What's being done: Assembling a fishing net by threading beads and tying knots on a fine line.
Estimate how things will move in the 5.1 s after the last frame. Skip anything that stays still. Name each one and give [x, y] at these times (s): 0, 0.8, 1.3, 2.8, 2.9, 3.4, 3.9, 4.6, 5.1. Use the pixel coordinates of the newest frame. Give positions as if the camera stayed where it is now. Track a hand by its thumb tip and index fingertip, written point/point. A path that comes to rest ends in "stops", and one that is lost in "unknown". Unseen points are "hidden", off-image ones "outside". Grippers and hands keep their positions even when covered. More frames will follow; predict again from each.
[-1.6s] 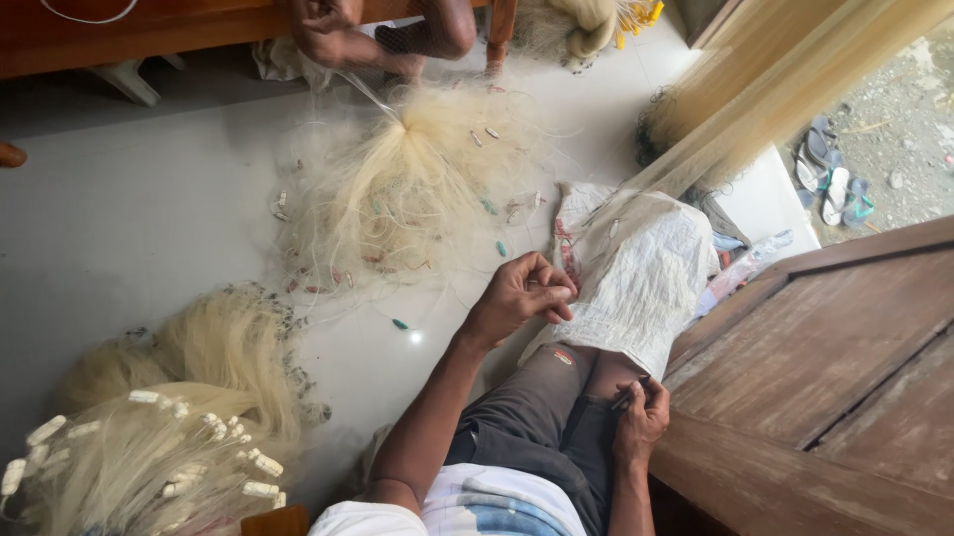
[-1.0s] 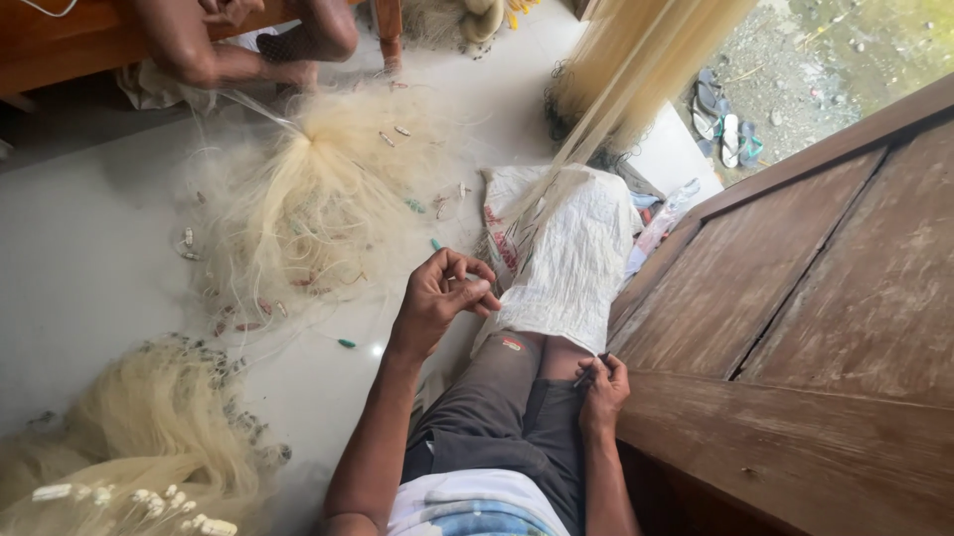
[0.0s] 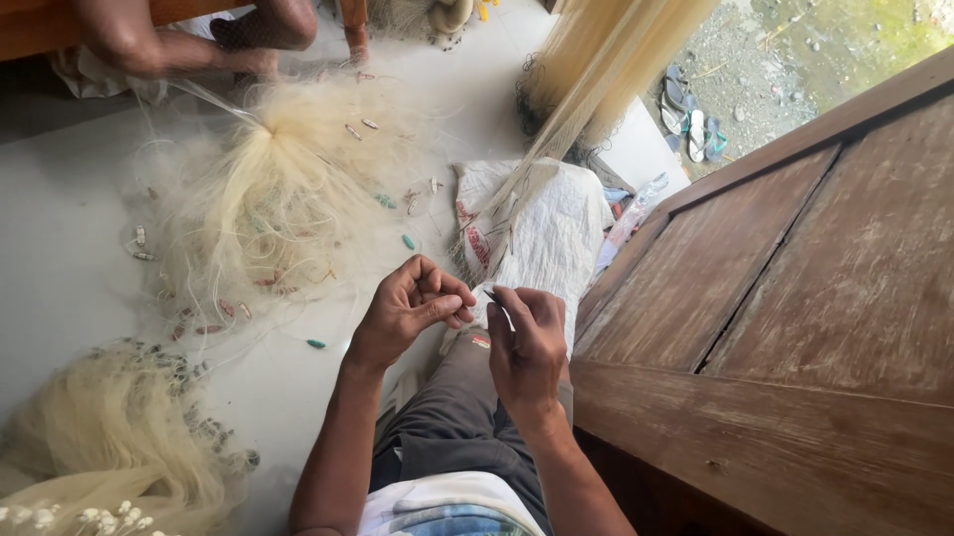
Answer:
black netting needle: [493, 298] [499, 288] [549, 280] [610, 293] [612, 293] [620, 300] [569, 304] [486, 311] [480, 328]
left hand: [458, 300]/[436, 290] [462, 292]/[428, 286] [459, 293]/[422, 286] [452, 302]/[417, 292] [452, 304]/[417, 292] [451, 306]/[417, 296] [455, 306]/[420, 296] [464, 314]/[433, 294] [466, 324]/[435, 300]
right hand: [494, 304]/[494, 287] [502, 297]/[488, 282] [565, 271]/[556, 258] [628, 287]/[623, 271] [630, 288]/[626, 272] [640, 296]/[636, 279] [575, 300]/[566, 287] [491, 309]/[478, 298] [462, 316]/[453, 308]

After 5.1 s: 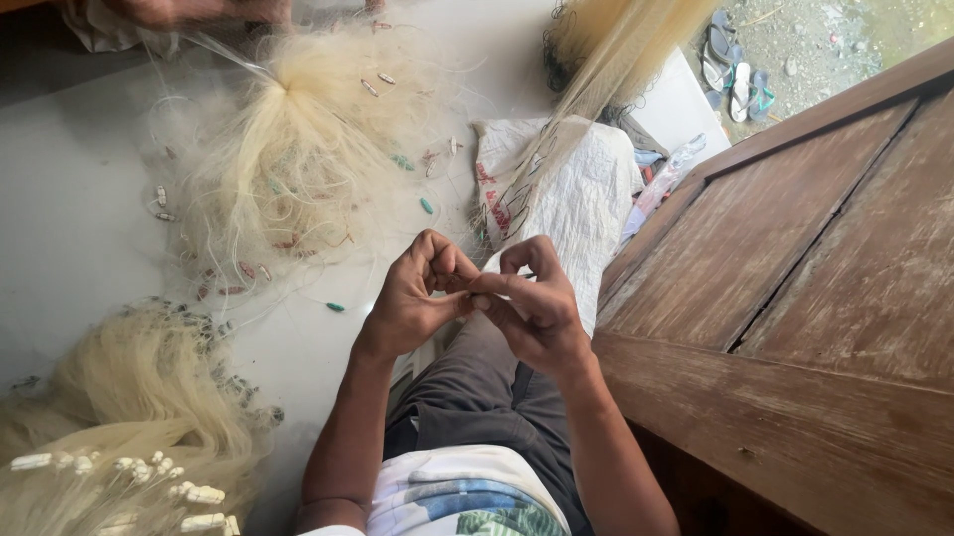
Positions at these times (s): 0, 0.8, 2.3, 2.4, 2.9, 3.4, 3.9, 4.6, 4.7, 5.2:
black netting needle: [500, 304] [491, 329] hidden hidden hidden hidden hidden hidden hidden hidden
pale fishing net with fine line: [549, 140] [546, 129] [545, 127] [545, 131] [559, 153] [574, 180] [582, 179] [563, 182] [561, 182] [572, 189]
left hand: [485, 299]/[452, 273] [479, 287]/[440, 267] [447, 272]/[415, 255] [450, 275]/[416, 258] [469, 311]/[442, 292] [480, 316]/[450, 309] [467, 291]/[453, 282] [456, 289]/[438, 283] [459, 293]/[436, 286] [483, 315]/[460, 313]
right hand: [481, 292]/[470, 283] [494, 312]/[512, 289] [533, 332]/[529, 318] [526, 319]/[523, 300] [496, 361]/[489, 371] [511, 366]/[505, 369] [497, 294]/[486, 290] [485, 304]/[479, 314] [482, 307]/[476, 315] [505, 363]/[496, 355]

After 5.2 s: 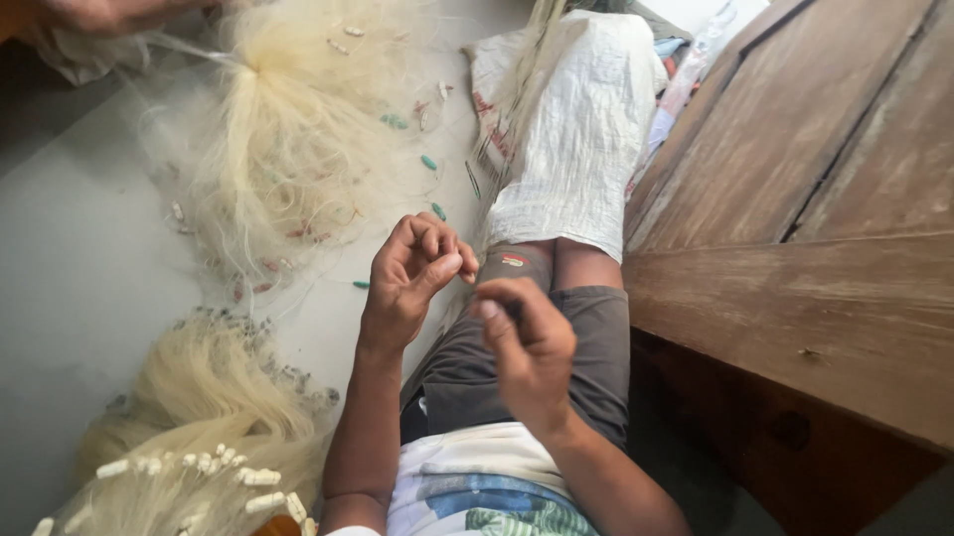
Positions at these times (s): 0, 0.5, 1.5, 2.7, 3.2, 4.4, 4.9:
black netting needle: hidden hidden [492, 259] [492, 255] hidden [655, 355] [692, 385]
pale fishing net with fine line: [525, 74] [556, 77] [523, 70] [522, 71] [527, 72] [530, 70] [520, 67]
left hand: [456, 255]/[431, 257] [483, 270]/[445, 265] [458, 252]/[434, 262] [458, 252]/[432, 257] [472, 260]/[445, 262] stops
right hand: [487, 303]/[475, 296] [458, 334]/[446, 327] [508, 257]/[484, 249] [519, 249]/[492, 247] [480, 280]/[468, 266] [666, 367]/[669, 350] [691, 395]/[706, 385]

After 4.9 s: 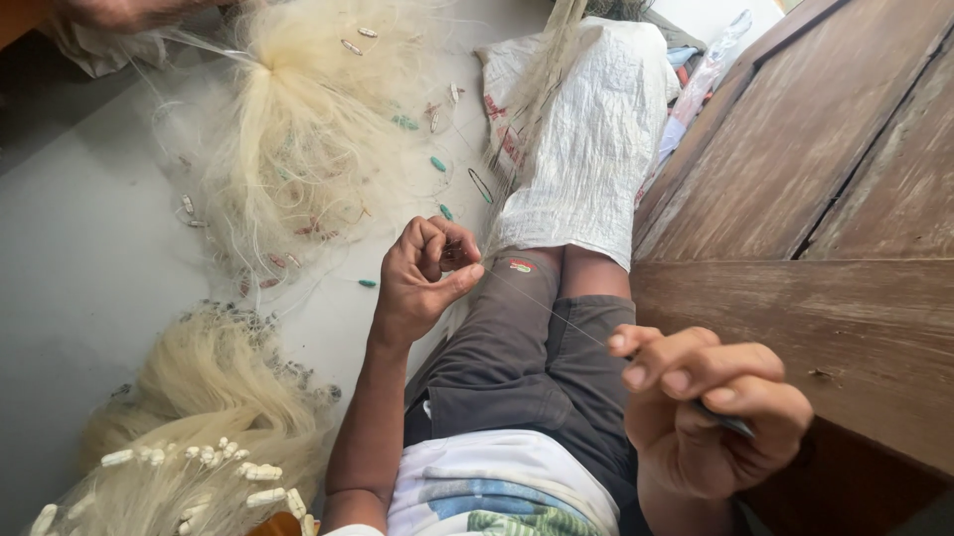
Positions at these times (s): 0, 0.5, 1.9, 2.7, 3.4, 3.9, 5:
black netting needle: [701, 405] hidden [516, 271] [556, 297] [518, 272] [509, 283] hidden
pale fishing net with fine line: [540, 80] [525, 73] [548, 83] [521, 100] [526, 112] stops
left hand: [477, 268]/[432, 267] [441, 254]/[400, 262] [436, 236]/[405, 245] [431, 239]/[410, 260] [449, 256]/[433, 279] [457, 264]/[441, 284] [454, 255]/[438, 267]
right hand: [699, 415]/[715, 406] [603, 352]/[596, 342] [488, 262]/[485, 269] [530, 293]/[523, 295] [544, 270]/[514, 275] [522, 275]/[515, 291] [472, 472]/[472, 468]

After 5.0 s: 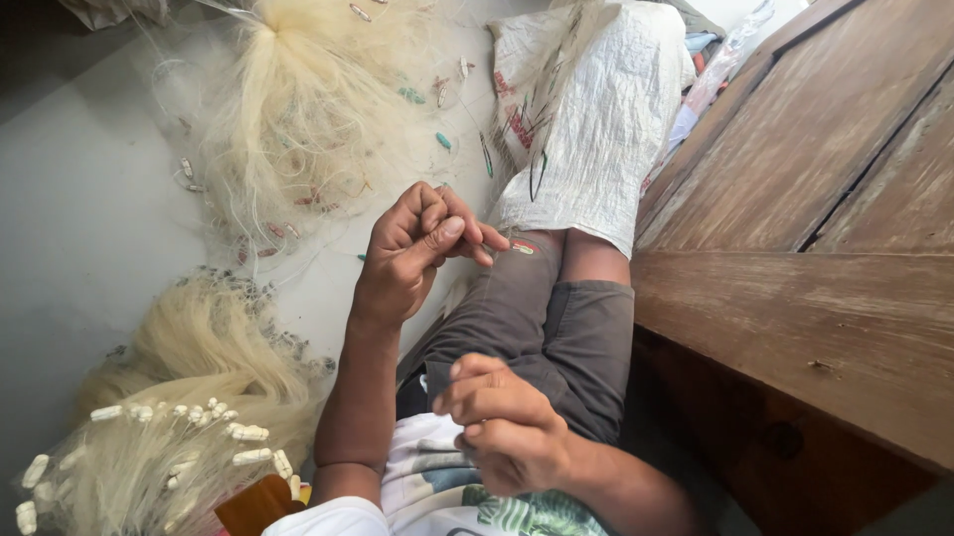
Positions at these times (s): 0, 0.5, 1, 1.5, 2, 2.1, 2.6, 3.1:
black netting needle: hidden hidden hidden [496, 251] [527, 273] [533, 277] [561, 297] [591, 387]
pale fishing net with fine line: [552, 71] [558, 72] [537, 60] [535, 75] [535, 73] [529, 77] [536, 71] [542, 74]
left hand: [461, 222]/[444, 234] [470, 227]/[443, 237] [458, 253]/[439, 231] [452, 229]/[421, 226] [457, 222]/[426, 230] [456, 222]/[425, 230] [473, 233]/[445, 251] [476, 235]/[453, 254]
right hand: [470, 440]/[471, 436] [321, 498]/[313, 488] [502, 154]/[501, 163] [510, 229]/[486, 241] [578, 328]/[578, 328] [685, 410]/[667, 380] [544, 299]/[550, 296] [551, 385]/[547, 397]

